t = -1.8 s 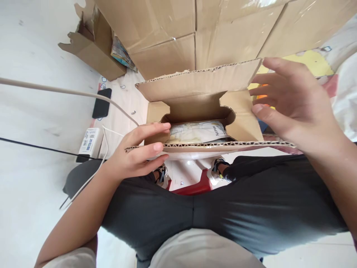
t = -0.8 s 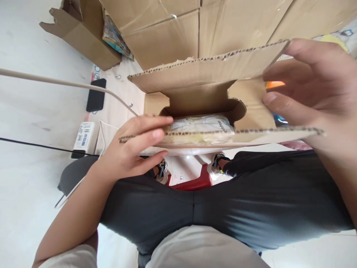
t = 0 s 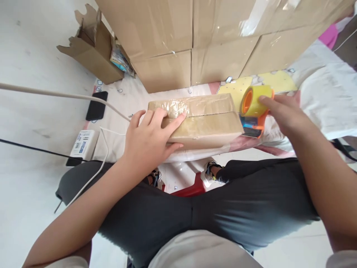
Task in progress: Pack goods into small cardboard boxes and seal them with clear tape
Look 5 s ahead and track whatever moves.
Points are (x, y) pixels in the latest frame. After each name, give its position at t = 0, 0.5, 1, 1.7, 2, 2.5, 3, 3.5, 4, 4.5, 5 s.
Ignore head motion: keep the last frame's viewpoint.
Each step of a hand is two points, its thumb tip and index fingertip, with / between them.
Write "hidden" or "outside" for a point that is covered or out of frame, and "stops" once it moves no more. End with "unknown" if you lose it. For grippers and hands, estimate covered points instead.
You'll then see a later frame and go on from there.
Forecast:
small cardboard box: (194, 121) (167, 103) (156, 108) (158, 110) (157, 111) (147, 110) stops
tape dispenser with yellowish roll: (257, 108) (215, 115) (210, 114) (210, 116) (212, 117) (211, 113) (198, 135) (188, 141) (187, 142) (184, 144) (188, 143)
left hand: (184, 141)/(184, 115) (171, 118)/(177, 93) (169, 124)/(176, 101) (166, 122)/(177, 98) (172, 125)/(176, 95) (191, 146)/(201, 138) (203, 157)/(201, 149) (200, 153)/(196, 154) (198, 149)/(193, 153) (191, 142)/(197, 140) (199, 153)/(197, 148)
right hand: (259, 98)/(255, 102) (220, 100)/(222, 104) (228, 119)/(229, 105) (227, 122)/(225, 111) (224, 123)/(221, 112) (223, 118)/(223, 112) (213, 125)/(217, 130) (207, 127)/(220, 137) (210, 129)/(218, 138) (211, 130)/(215, 138) (211, 131)/(211, 138)

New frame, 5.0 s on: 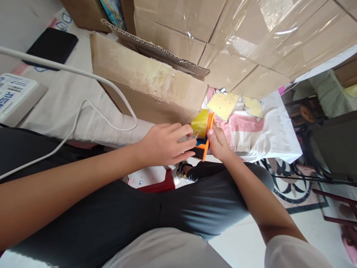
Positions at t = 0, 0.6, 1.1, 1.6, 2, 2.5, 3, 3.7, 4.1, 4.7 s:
tape dispenser with yellowish roll: (201, 132) (203, 132) (202, 131) (202, 133) (202, 132) (204, 132) (204, 131) (201, 132) (201, 131) (208, 129)
left hand: (191, 149)/(190, 143) (191, 146)/(191, 135) (190, 140)/(182, 142) (188, 134)/(179, 141) (188, 133)/(179, 141) (188, 127)/(183, 124) (183, 130)/(180, 132) (184, 124)/(184, 129) (184, 123)/(185, 127) (199, 152)/(192, 136)
right hand: (208, 129)/(202, 137) (208, 131)/(204, 139) (209, 129)/(208, 139) (208, 129)/(206, 137) (209, 128)/(207, 138) (211, 127)/(210, 138) (210, 128)/(210, 138) (205, 131)/(205, 140) (203, 132)/(204, 140) (220, 123)/(212, 135)

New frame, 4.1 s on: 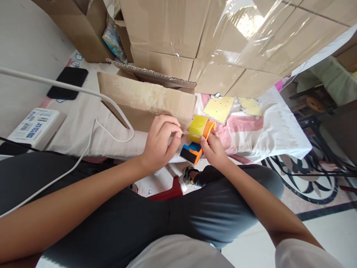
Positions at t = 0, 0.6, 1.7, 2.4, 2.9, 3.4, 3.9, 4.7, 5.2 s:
tape dispenser with yellowish roll: (199, 136) (203, 134) (198, 136) (199, 137) (203, 139) (207, 139) (209, 136) (210, 136) (222, 137)
left hand: (179, 132)/(180, 135) (195, 156)/(188, 142) (196, 161)/(196, 162) (197, 169)/(195, 170) (207, 172)/(204, 174) (217, 172)/(213, 177) (222, 173)/(217, 177) (220, 167)/(219, 169) (223, 173)/(225, 175)
right hand: (200, 137)/(203, 145) (214, 127)/(209, 139) unknown

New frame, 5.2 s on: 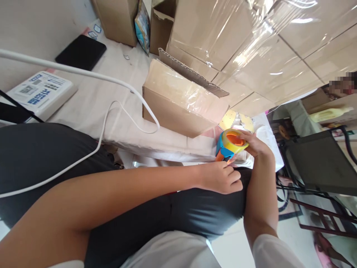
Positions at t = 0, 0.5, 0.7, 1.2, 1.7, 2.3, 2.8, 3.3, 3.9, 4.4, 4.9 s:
tape dispenser with yellowish roll: (231, 144) (232, 150) (231, 158) (216, 155) (216, 149) (222, 155) (218, 155) (216, 157) (209, 158) (255, 164) (236, 135)
left hand: (232, 175)/(231, 178) (228, 161)/(227, 148) (230, 163)/(221, 139) (217, 158)/(213, 142) (213, 151)/(206, 133) (221, 160)/(214, 143) (220, 164)/(211, 143) (218, 163)/(208, 142) (208, 162)/(203, 144) (254, 161)/(264, 148) (230, 124)/(237, 110)
right hand: (234, 135)/(230, 133) (236, 133)/(231, 132) (238, 145)/(228, 133) (233, 149)/(216, 139) (234, 165)/(225, 157) (232, 161)/(231, 162) (235, 164)/(232, 156) (236, 168)/(232, 162) (241, 171)/(237, 168) (263, 179)/(246, 171) (244, 150)/(238, 143)

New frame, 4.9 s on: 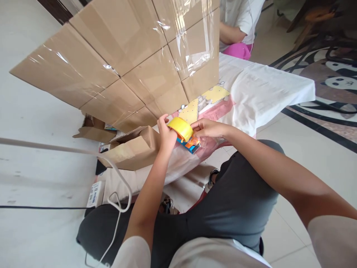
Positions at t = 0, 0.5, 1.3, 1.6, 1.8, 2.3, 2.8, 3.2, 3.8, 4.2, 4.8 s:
tape dispenser with yellowish roll: (183, 132) (178, 141) (175, 145) (176, 145) (175, 136) (174, 132) (175, 126) (177, 127) (178, 130) (181, 120) (160, 147)
left hand: (177, 127)/(169, 116) (170, 135)/(180, 136) (173, 139)/(177, 136) (180, 143)/(177, 136) (178, 143)/(167, 137) (178, 145)/(174, 142) (175, 146)/(175, 146) (175, 147)/(177, 150) (175, 161)/(179, 169) (175, 167)/(178, 167) (166, 165)/(169, 169)
right hand: (195, 140)/(187, 139) (185, 146)/(181, 144) (176, 136)/(182, 140) (169, 137)/(174, 143) (173, 129)/(170, 136) (172, 127)/(168, 131) (172, 119)/(169, 123) (170, 123)/(169, 126) (174, 120)/(184, 131) (165, 121)/(169, 126) (160, 135)/(156, 142)

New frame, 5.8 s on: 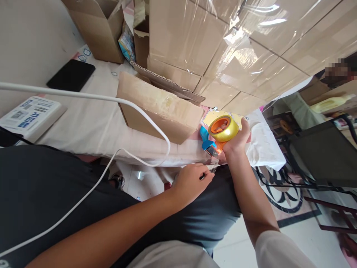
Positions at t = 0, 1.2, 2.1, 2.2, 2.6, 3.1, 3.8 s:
tape dispenser with yellowish roll: (220, 132) (222, 124) (223, 131) stops
left hand: (211, 172)/(206, 181) (212, 166)/(204, 175) (218, 168)/(208, 181) (220, 170)/(210, 183) (217, 168)/(209, 181) (212, 167)/(203, 179) (206, 160)/(198, 173)
right hand: (243, 116)/(229, 118) (236, 114)/(224, 121) (234, 122)/(226, 126) (232, 123)/(225, 128) (229, 124)/(228, 124) (231, 127)/(230, 124) (233, 126)/(228, 124)

